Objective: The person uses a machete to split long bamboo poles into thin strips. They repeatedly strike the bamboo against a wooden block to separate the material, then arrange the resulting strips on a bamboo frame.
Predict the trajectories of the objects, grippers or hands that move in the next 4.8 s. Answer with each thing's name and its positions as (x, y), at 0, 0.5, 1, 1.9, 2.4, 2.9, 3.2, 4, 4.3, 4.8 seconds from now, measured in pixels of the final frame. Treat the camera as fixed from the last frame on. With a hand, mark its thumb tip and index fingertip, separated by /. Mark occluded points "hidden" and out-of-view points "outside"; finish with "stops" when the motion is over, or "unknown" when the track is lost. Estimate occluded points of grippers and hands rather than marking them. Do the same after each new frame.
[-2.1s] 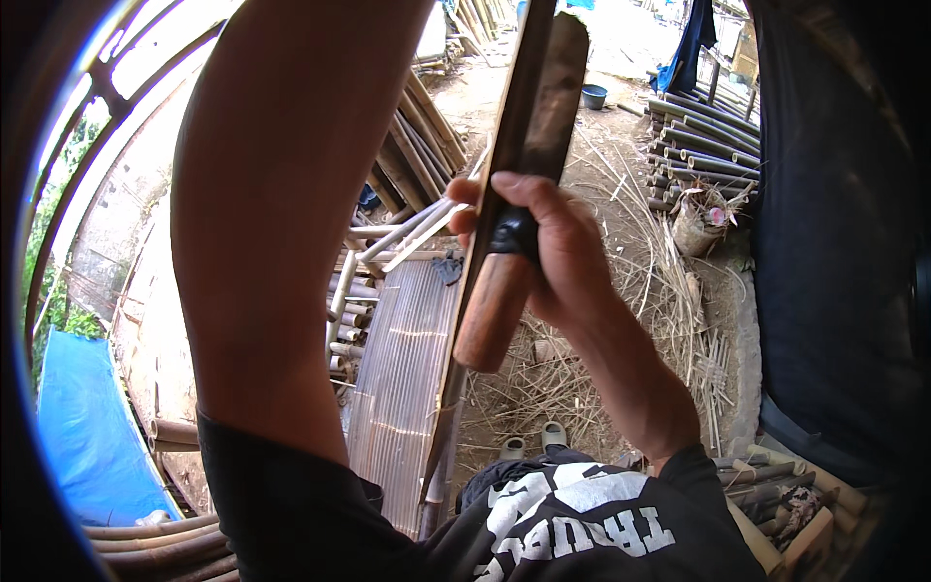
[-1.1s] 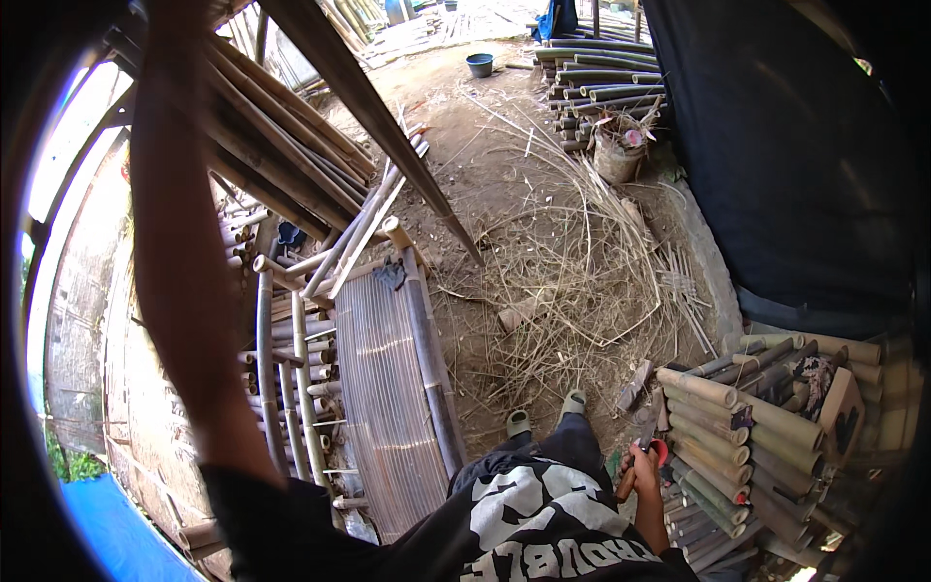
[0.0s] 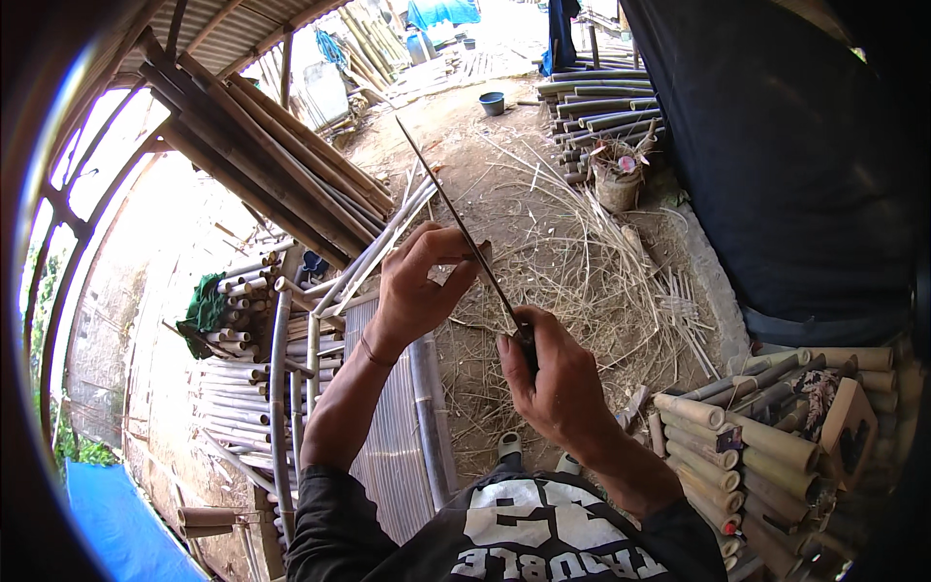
machete with wooden handle: (480, 259) (493, 253) (552, 284) (503, 178) (460, 170) (443, 180) (468, 159) (545, 226) (553, 222) (557, 296)
long bamboo strip: (477, 258) (490, 260) (487, 229) (484, 185) (428, 191) (400, 129) (426, 147) (516, 187) (526, 171) (555, 189)
left hand: (476, 258)/(471, 239) (488, 260)/(485, 244) (561, 173)/(535, 140) (509, 123)/(494, 115) (453, 97)/(444, 101) (392, 73)/(394, 53) (398, 11)/(412, 4) (525, 50)/(524, 61) (533, 47)/(532, 56) (557, 204)/(559, 207)
right hand: (505, 343)/(519, 320) (514, 344)/(530, 330) (528, 299)/(547, 304) (504, 211)/(523, 217) (455, 194)/(475, 205) (432, 205)/(451, 208) (457, 187)/(486, 192) (544, 252)/(564, 252) (536, 242)/(549, 253) (551, 301)/(556, 309)

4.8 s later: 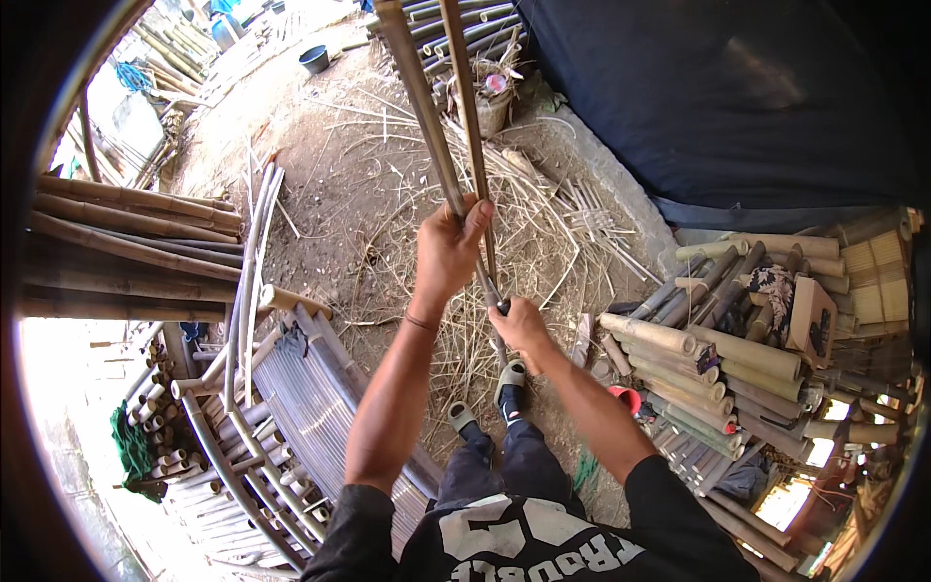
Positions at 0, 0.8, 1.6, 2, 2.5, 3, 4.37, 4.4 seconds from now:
machete with wooden handle: (496, 298) (492, 317) (488, 340) (458, 342) (473, 347) (481, 354) (334, 345) (336, 350)
long bamboo strip: (479, 182) (452, 181) (442, 244) (449, 279) (442, 286) (422, 315) (316, 330) (321, 344)
split-off bamboo strip: hidden hidden (382, 269) (461, 277) (463, 274) (434, 305) (265, 432) (274, 466)
left hand: (493, 210)/(489, 207) (454, 178)/(452, 191) (437, 245)/(438, 246) (414, 256)/(413, 268) (393, 256)/(404, 246) (369, 290)/(372, 283) (259, 456)/(268, 462) (268, 472)/(276, 477)
right hand: (492, 309)/(500, 315) (497, 328)/(508, 326) (495, 355)/(506, 358) (472, 350)/(482, 347) (484, 371)/(492, 370) (480, 365)/(484, 369) (319, 352)/(317, 351) (318, 350)/(316, 349)

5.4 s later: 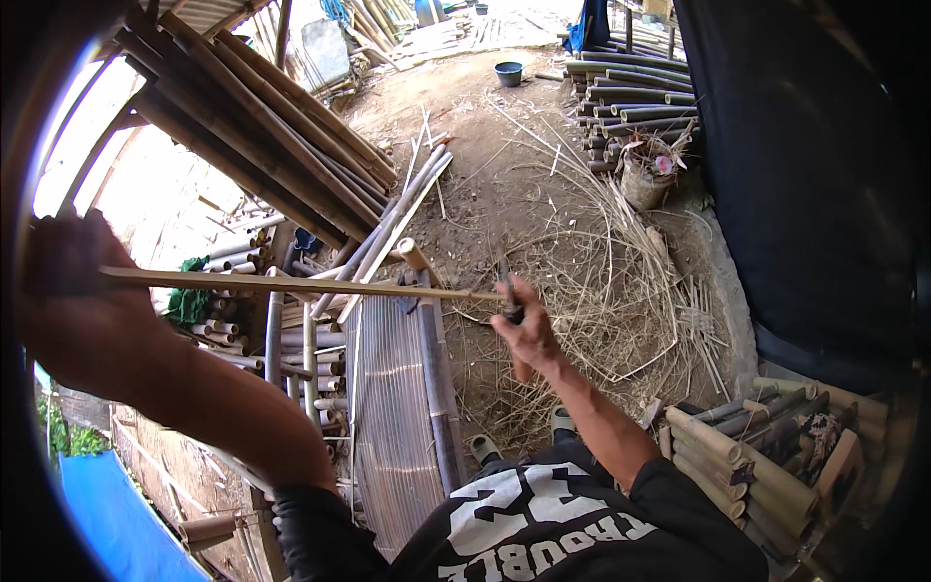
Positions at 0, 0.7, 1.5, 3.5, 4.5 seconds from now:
machete with wooden handle: (511, 298) (618, 322) (514, 330) (613, 390) (515, 278)
long bamboo strip: (327, 287) (468, 248) (530, 284) (467, 267) (564, 242)
right hand: (495, 320)/(499, 296) (629, 354)/(625, 333) (550, 376)/(557, 365) (608, 410)/(606, 423) (537, 301)/(543, 303)

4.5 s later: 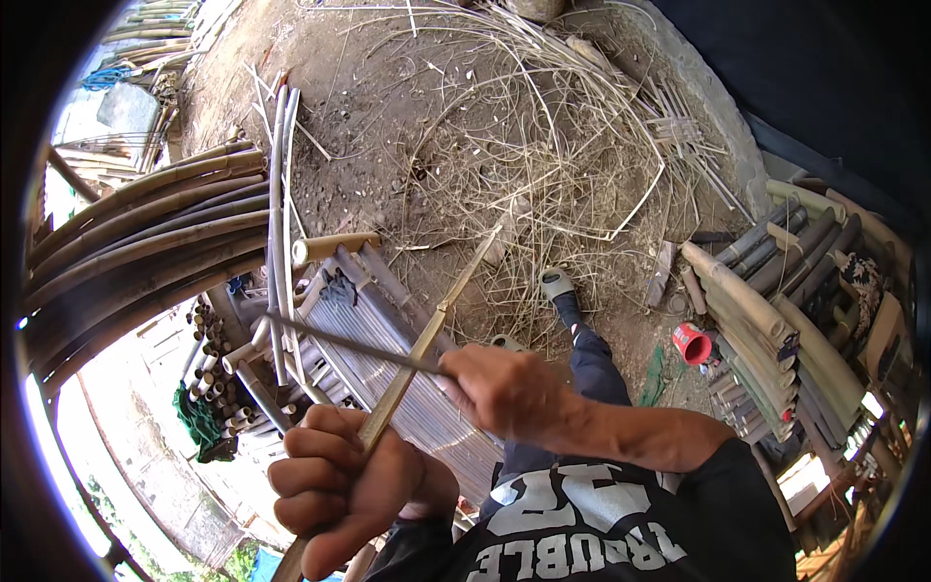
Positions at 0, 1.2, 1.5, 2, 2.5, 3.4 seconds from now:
machete with wooden handle: (400, 361) (495, 249) (476, 270) (504, 237) (425, 313) (379, 523)
long bamboo strip: (422, 346) (457, 251) (454, 248) (423, 312) (416, 361) (362, 521)
left hand: (316, 581)/(336, 497) (388, 317)/(395, 321) (385, 315)/(391, 317) (294, 436)/(323, 410) (444, 466)/(438, 439) (439, 558)/(425, 544)
right hand: (450, 379)/(462, 367) (507, 258)/(516, 259) (498, 257)/(504, 260) (497, 227)/(486, 239) (414, 357)/(424, 364) (398, 539)/(413, 505)

